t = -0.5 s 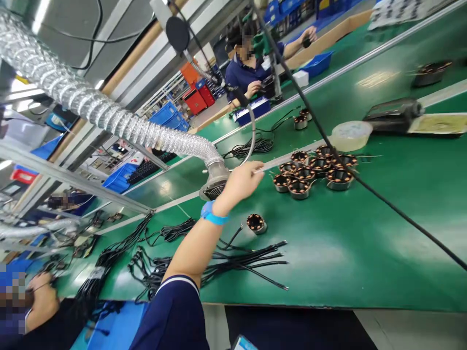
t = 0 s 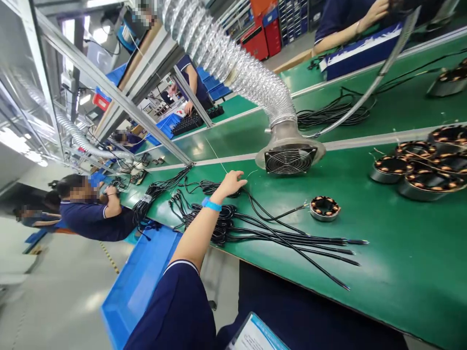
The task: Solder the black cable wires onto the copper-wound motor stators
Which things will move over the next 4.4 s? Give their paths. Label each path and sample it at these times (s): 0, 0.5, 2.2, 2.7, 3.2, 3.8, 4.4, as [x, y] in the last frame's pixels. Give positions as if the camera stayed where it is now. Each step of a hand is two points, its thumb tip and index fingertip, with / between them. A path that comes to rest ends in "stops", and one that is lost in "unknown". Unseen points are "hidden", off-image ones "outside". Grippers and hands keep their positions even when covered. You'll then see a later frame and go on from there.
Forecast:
soldering iron: hidden [375, 233] [362, 249] [360, 252] [358, 246] [331, 212] [327, 214]
copper-wound motor stator: [325, 208] [325, 208] [325, 208] [325, 208] [325, 208] [317, 206] [318, 216]
coiled black cable: [210, 188] [210, 188] [231, 182] [232, 183] [231, 183] [228, 184] [226, 183]
thin silver solder wire: [217, 158] [231, 155] [241, 165] [244, 169] [245, 170] [240, 168] [234, 167]
left hand: [246, 181]/[246, 177] [278, 190]/[278, 194] [302, 218]/[299, 219] [305, 217]/[300, 218] [306, 219]/[301, 218] [304, 217]/[300, 215] [298, 204]/[291, 205]

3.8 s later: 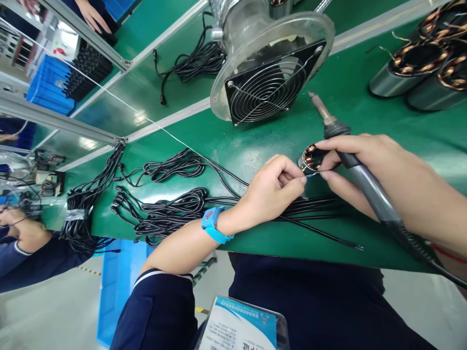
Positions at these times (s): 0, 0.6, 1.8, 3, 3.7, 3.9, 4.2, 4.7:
soldering iron: [354, 167] [340, 170] [347, 162] [413, 155] [367, 159] [364, 169] [339, 175] [342, 169]
copper-wound motor stator: [315, 158] [316, 173] [318, 168] [242, 142] stops
copper-wound motor stator: hidden hidden hidden [399, 60] [320, 146] [307, 165] [309, 167] [314, 169]
thin silver solder wire: [169, 135] [159, 139] [168, 124] [161, 116] [155, 123] [155, 128] [149, 125] [157, 125]
left hand: [303, 181]/[297, 181] [290, 164]/[281, 169] [303, 170]/[304, 181] [277, 182]/[276, 189] [280, 172]/[276, 174] [273, 149]/[269, 157] [292, 169]/[277, 180] [297, 171]/[284, 179]
right hand: [326, 170]/[314, 149] [306, 179]/[302, 152] [309, 162]/[312, 140] [363, 152]/[358, 127] [349, 157]/[332, 145] [326, 183]/[323, 158] [306, 180]/[304, 153] [307, 181]/[311, 155]

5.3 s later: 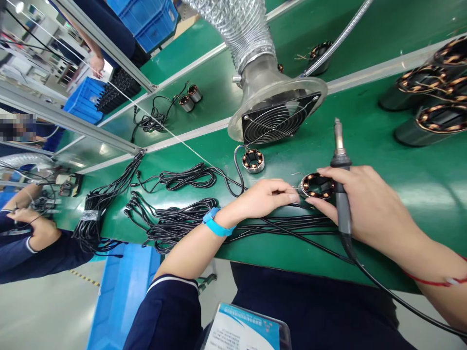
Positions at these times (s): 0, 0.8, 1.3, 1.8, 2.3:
soldering iron: [341, 190] [369, 197] [344, 193] [356, 199] hidden
copper-wound motor stator: [317, 188] [320, 178] stops
thin silver solder wire: [188, 148] [187, 145] [195, 139] [193, 145] [196, 152]
left hand: [302, 198]/[296, 206] [294, 197]/[282, 196] [298, 190]/[291, 210] [300, 189]/[291, 192] [293, 177]/[287, 182]
right hand: [309, 198]/[317, 173] [324, 196]/[331, 170] [302, 193]/[314, 167] [317, 192]/[323, 164] unknown

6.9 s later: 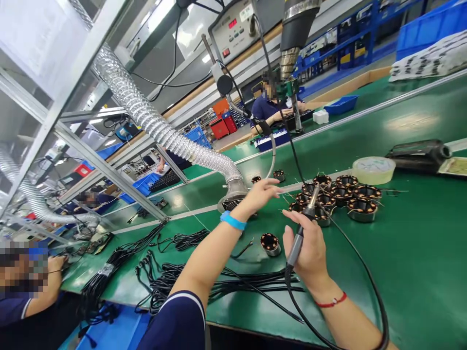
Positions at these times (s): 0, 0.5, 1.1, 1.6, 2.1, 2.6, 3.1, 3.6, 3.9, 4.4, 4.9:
soldering iron: [299, 238] [272, 242] [275, 243] [266, 242] [260, 241] [271, 244] [286, 277] [287, 279] [283, 273] [267, 250] [264, 253]
copper-wound motor stator: [270, 244] [270, 244] [270, 244] [267, 242] [263, 242] [261, 241] stops
coiled black cable: [203, 275] [203, 275] [203, 275] [182, 270] [186, 270] [185, 271] [183, 269] stops
thin silver solder wire: [196, 218] [196, 218] [169, 216] [196, 200] [196, 209] [195, 213] [198, 216] stops
left hand: [276, 190]/[280, 183] [202, 210]/[205, 210] [216, 219]/[215, 221] [244, 241]/[241, 246] [246, 245]/[247, 248] [249, 249]/[248, 251] [249, 248]/[247, 251] stops
right hand: [287, 227]/[293, 210] [259, 239]/[257, 223] [262, 234]/[265, 218] [256, 243]/[254, 226] [252, 245]/[248, 229] [262, 244]/[260, 224] [278, 275]/[281, 273] [276, 277]/[282, 271] [274, 274]/[276, 265] [260, 251]/[257, 231] [255, 251]/[255, 234]

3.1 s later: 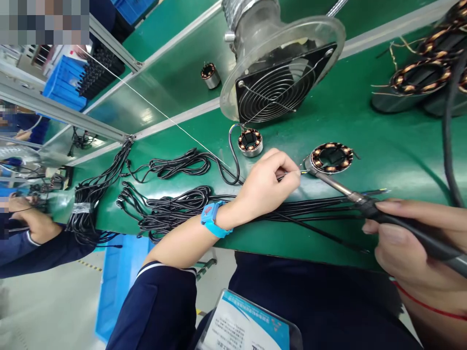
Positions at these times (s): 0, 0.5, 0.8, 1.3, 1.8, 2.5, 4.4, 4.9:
soldering iron: [394, 222] [389, 221] [391, 217] [387, 186] [347, 185] [358, 184] hidden hidden
copper-wound motor stator: [330, 159] [330, 159] [330, 159] [330, 159] [320, 160] [321, 161] [330, 160] [330, 160]
thin silver solder wire: [179, 127] [186, 130] [188, 131] [186, 129] [182, 129] [192, 114] [195, 133] [194, 132]
left hand: [293, 173]/[293, 180] [293, 171]/[293, 178] [295, 170]/[294, 177] [296, 170]/[295, 176] [299, 170]/[299, 177] [295, 175]/[301, 181] [297, 182]/[299, 186] [299, 182]/[299, 185]
right hand: [369, 217]/[368, 210] [359, 217]/[361, 204] [358, 216]/[360, 198] [341, 183]/[350, 142] [313, 180]/[319, 150] [318, 176]/[319, 146] unknown

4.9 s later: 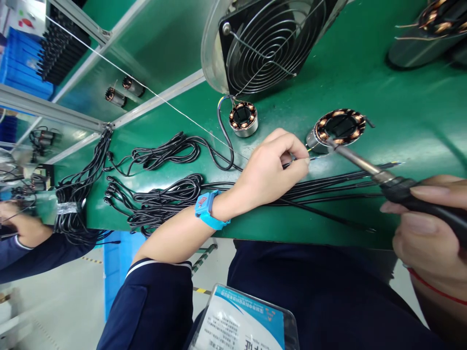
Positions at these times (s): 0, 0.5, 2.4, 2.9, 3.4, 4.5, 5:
soldering iron: hidden [425, 138] hidden hidden [368, 155] [387, 208] [394, 191]
copper-wound motor stator: [338, 130] [337, 128] [334, 135] [334, 135] [324, 140] stops
left hand: [300, 160]/[301, 164] [303, 160]/[302, 163] [288, 158]/[289, 163] [291, 164]/[294, 170] [288, 156]/[289, 161] [286, 162]/[287, 166] [285, 162]/[286, 166]

